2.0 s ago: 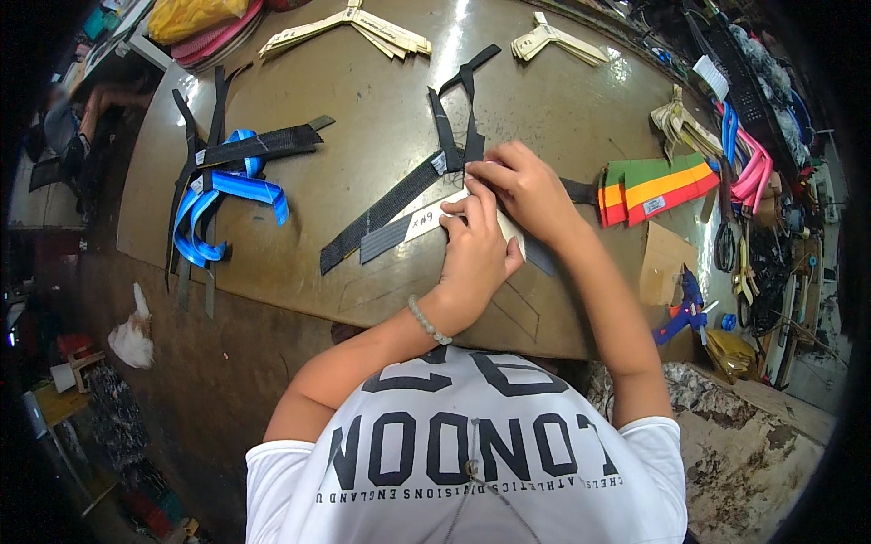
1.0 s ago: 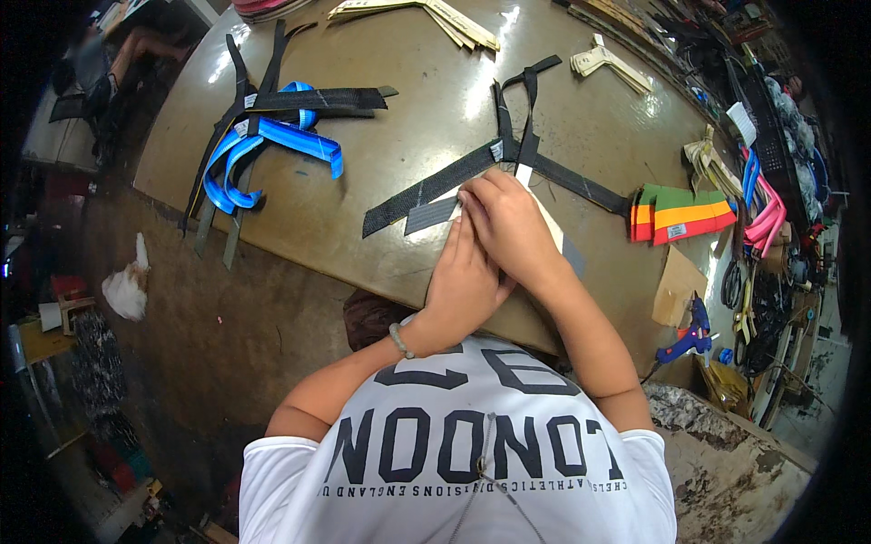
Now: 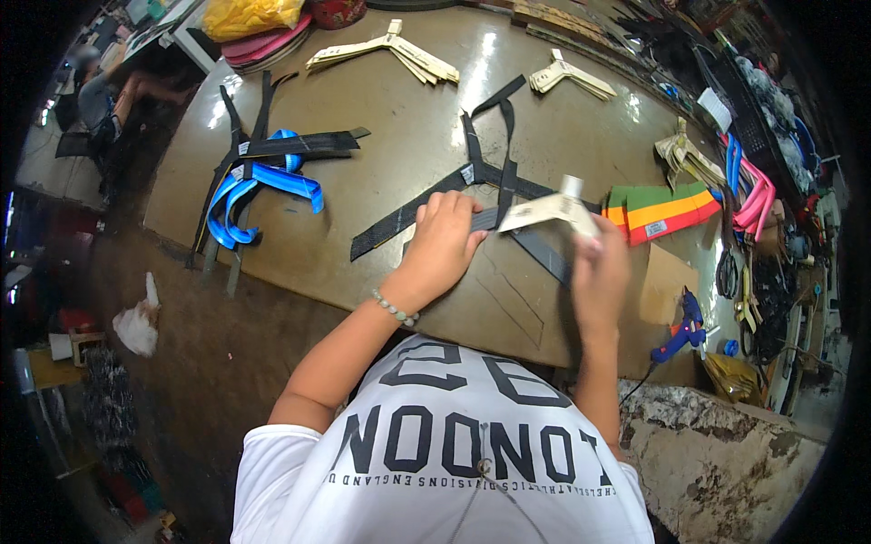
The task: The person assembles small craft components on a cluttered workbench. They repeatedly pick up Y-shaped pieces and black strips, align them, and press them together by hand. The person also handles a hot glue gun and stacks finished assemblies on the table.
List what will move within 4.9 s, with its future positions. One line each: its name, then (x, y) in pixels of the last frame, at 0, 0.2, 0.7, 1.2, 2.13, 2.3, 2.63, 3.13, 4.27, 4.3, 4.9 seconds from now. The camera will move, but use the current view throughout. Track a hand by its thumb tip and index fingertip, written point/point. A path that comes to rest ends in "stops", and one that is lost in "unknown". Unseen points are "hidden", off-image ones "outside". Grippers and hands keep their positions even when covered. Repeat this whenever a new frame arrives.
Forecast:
cream Y-shaped cardboard template: (565, 207) (600, 227) (570, 235) (562, 231) (562, 231) (562, 231) (562, 231) (562, 231) (575, 260) (570, 264) (549, 269)
gray Y-shaped sandal strap: (499, 219) (480, 175) (426, 101) (241, 153) stops
black Y-shaped sandal strap: (478, 171) (474, 169) (434, 99) (293, 149) stops
gray Y-shaped sandal strap: hidden hidden hidden hidden hidden hidden (802, 152) (537, 154) (457, 203) stops
short white marking pencil: hidden hidden hidden hidden hidden hidden hidden (626, 168) (586, 271) (586, 270) (610, 282)
left hand: (483, 237)/(475, 210) (468, 197)/(457, 171) (362, 137)/(364, 94) (212, 182)/(207, 174) (137, 230)/(137, 222) (142, 195)/(128, 187) (352, 128)/(364, 101) (528, 188)/(525, 156) (559, 291)/(553, 265) (571, 305)/(561, 273) (514, 268)/(517, 257)
right hand: (582, 240)/(593, 231) (609, 256)/(617, 251) (583, 262)/(592, 262) (788, 145)/(789, 149) (769, 336)/(773, 336) (808, 287)/(808, 298) (810, 141)/(807, 140) (575, 160)/(596, 186) (587, 274)/(593, 262) (584, 276)/(590, 264) (572, 282)/(585, 279)

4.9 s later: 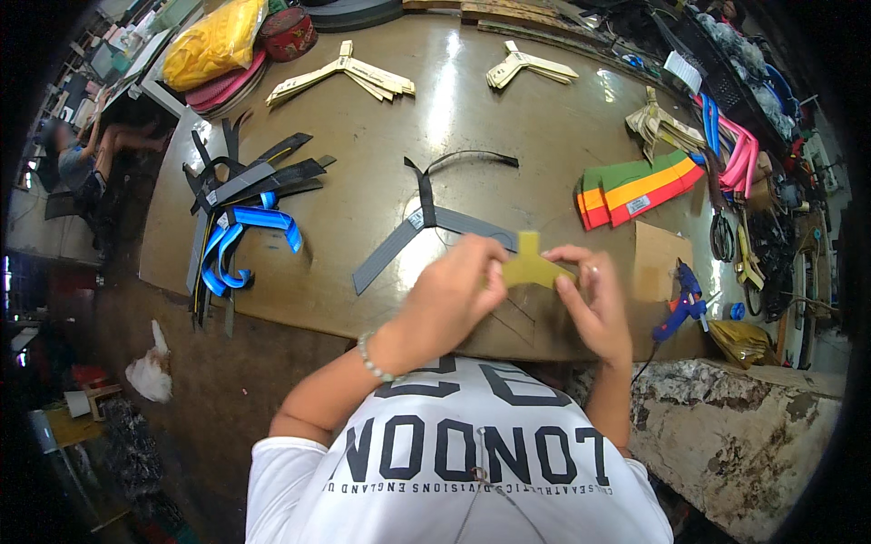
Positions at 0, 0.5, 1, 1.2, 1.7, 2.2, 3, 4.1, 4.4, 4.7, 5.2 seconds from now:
cream Y-shaped cardboard template: (529, 267) (437, 225) (436, 229) (438, 229) (434, 228) (438, 229) (438, 228) (443, 225) (479, 215) (511, 234) (514, 216)
gray Y-shaped sandal strap: (429, 216) (420, 212) (435, 196) (434, 196) (434, 196) (437, 198) (440, 197) (440, 193) (476, 188) (522, 218) (458, 187)
short white marking pencil: (593, 271) (463, 237) (462, 263) (475, 249) (500, 252) (497, 243) (441, 190) (447, 201) (515, 234) (549, 258) (534, 234)
left hand: (492, 273)/(493, 261) (419, 250)/(413, 234) (416, 259)/(415, 242) (439, 254)/(428, 246) (467, 251)/(441, 214) (471, 254)/(444, 216) (472, 252)/(443, 216) (451, 283)/(430, 243) (442, 251)/(435, 224) (468, 241)/(481, 219) (405, 206)/(439, 175)
right hand: (554, 276)/(568, 271) (467, 244)/(469, 227) (459, 259)/(461, 237) (469, 252)/(471, 236) (502, 259)/(503, 247) (500, 255)/(498, 245) (456, 201)/(445, 186) (452, 218)/(457, 205) (504, 245)/(512, 233) (532, 256)/(542, 258) (513, 237)/(525, 229)

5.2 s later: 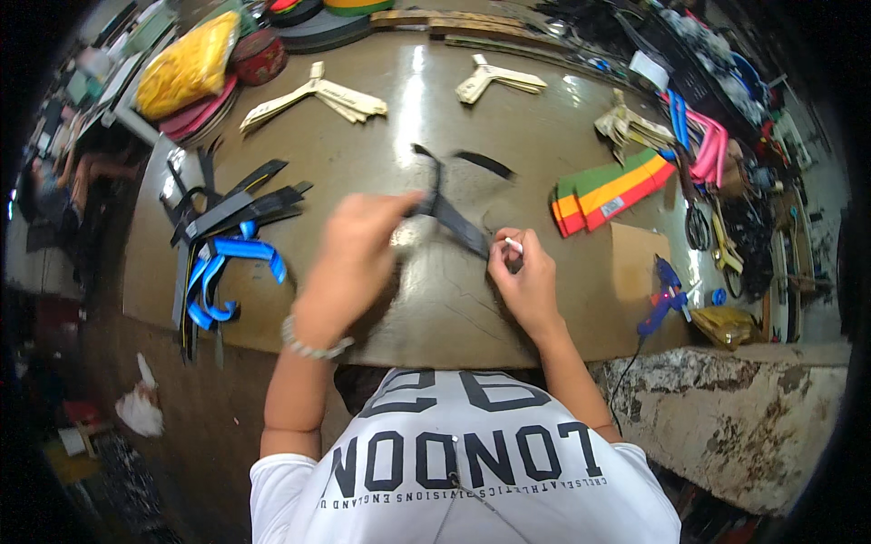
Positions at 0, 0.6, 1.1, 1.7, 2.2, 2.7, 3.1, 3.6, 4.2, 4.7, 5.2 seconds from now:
cream Y-shaped cardboard template: (491, 229) (495, 205) (491, 79) (485, 81) (483, 77) stops
gray Y-shaped sandal strap: (435, 205) (214, 219) stops
short white marking pencil: (513, 245) (535, 206) (519, 73) (513, 80) outside outside outside outside (620, 68) (590, 253) (616, 260)
black power plug with cord: hidden hidden (418, 9) (418, 9) (421, 8) outside (469, 5) outside stops
left hand: (386, 229)/(418, 196) (188, 176)/(186, 163) (477, 76)/(477, 71) (468, 84)/(465, 88) (470, 91)/(468, 83) (478, 95)/(482, 89) (480, 96)/(485, 90) (471, 99)/(475, 93) (459, 92)/(459, 86) (439, 82)/(438, 80) (444, 362)/(464, 353)
right hand: (492, 250)/(504, 241) (502, 214)/(517, 218) (493, 87)/(505, 93) (491, 102)/(495, 109) (445, 21)/(454, 18) outside (470, 5)/(470, 3) outside/(559, 2) (597, 75)/(607, 83) (555, 260)/(550, 276) (549, 371)/(550, 366)

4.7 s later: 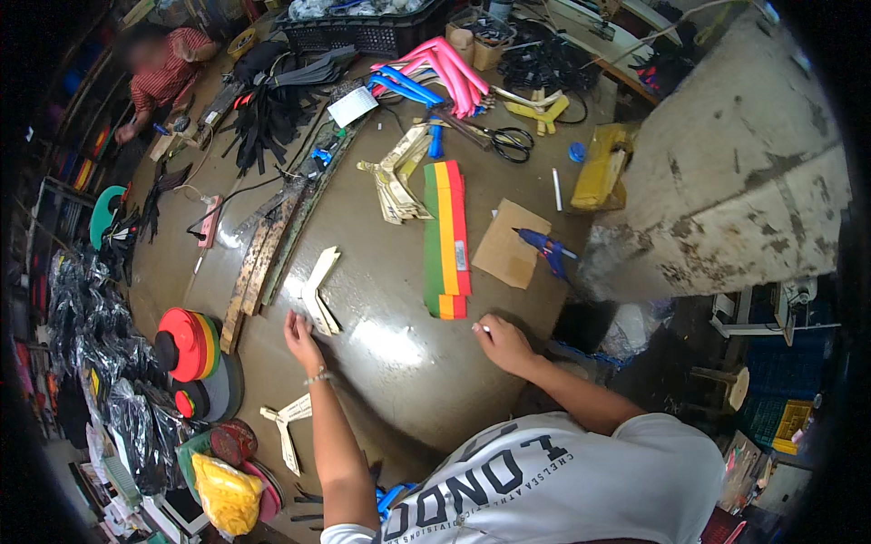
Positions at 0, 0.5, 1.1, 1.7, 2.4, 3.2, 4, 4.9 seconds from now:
short white marking pencil: (486, 329) (498, 278) stops
wooden workbench drawer: hidden (552, 330) (537, 330) (555, 341) (560, 340) (577, 331) (586, 369) (586, 369)
light blue booklet: hidden hidden (523, 340) (550, 314) (549, 311) (557, 322) (572, 321) (580, 347)
left hand: (296, 318)/(290, 311) (500, 413)/(501, 399) (478, 441)/(482, 428) (475, 446)/(478, 430) (470, 448)/(474, 433) (552, 346)/(539, 337) (572, 355)/(567, 339) (571, 384)/(581, 358)
right hand: (475, 325)/(482, 328) (543, 332)/(541, 327) (538, 331)/(518, 334) (509, 360)/(507, 338) (527, 356)/(528, 346) (572, 355)/(568, 345) (583, 323)/(586, 315) (556, 329)/(551, 304)

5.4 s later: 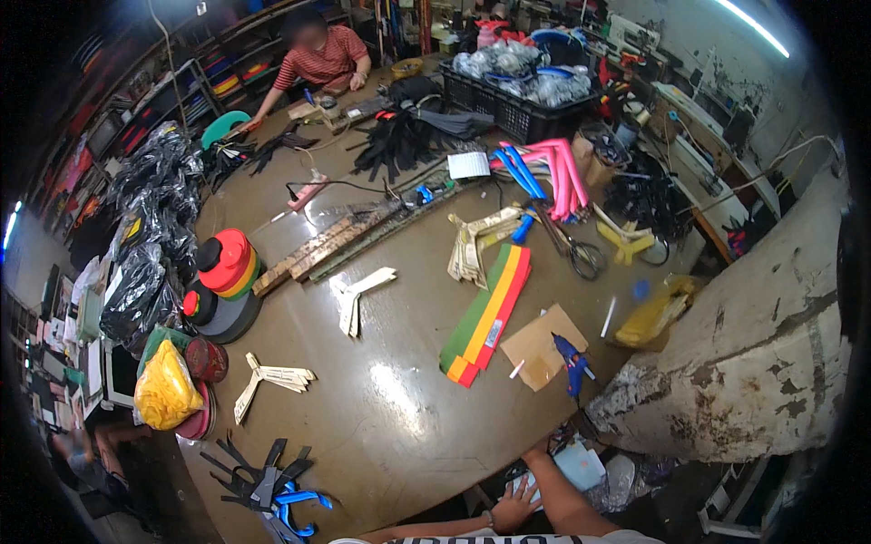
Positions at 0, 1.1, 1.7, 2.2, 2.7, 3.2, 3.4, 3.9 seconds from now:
left hand: (529, 509)/(543, 494) (521, 511)/(551, 491) (522, 508)/(550, 489) (522, 511)/(546, 493) (543, 508)/(557, 486) (545, 507)/(559, 489) (542, 510)/(562, 487) (542, 513)/(555, 492)
right hand: (505, 429)/(517, 407) (562, 432)/(560, 434) (551, 446)/(552, 430) (533, 451)/(538, 441) (524, 430)/(530, 414) (536, 418)/(543, 403) (539, 412)/(546, 398) (504, 468)/(507, 453)

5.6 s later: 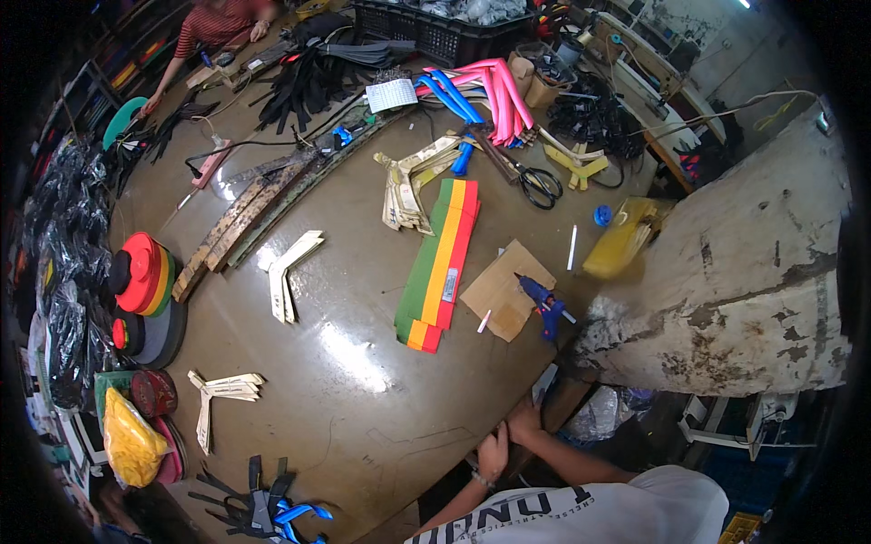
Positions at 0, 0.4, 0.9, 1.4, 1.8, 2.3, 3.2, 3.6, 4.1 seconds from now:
wooden workbench drawer: (554, 415) (554, 415) (527, 423) (531, 410) hidden hidden hidden hidden hidden
light blue booklet: (543, 386) (534, 398) (515, 397) hidden hidden hidden hidden hidden hidden
left hand: (505, 430)/(491, 417) (508, 469)/(506, 455) (456, 480)/(451, 474) (403, 487)/(412, 490) (411, 405)/(414, 397) (419, 476)/(431, 476) (428, 498)/(441, 494) (426, 493)/(439, 487) (431, 492)/(441, 483)
right hand: (499, 418)/(507, 393) (499, 405)/(509, 384) (545, 401)/(534, 401) (500, 391)/(500, 401) (567, 97)/(559, 92) (563, 83)/(565, 85) (566, 86)/(566, 87) stops

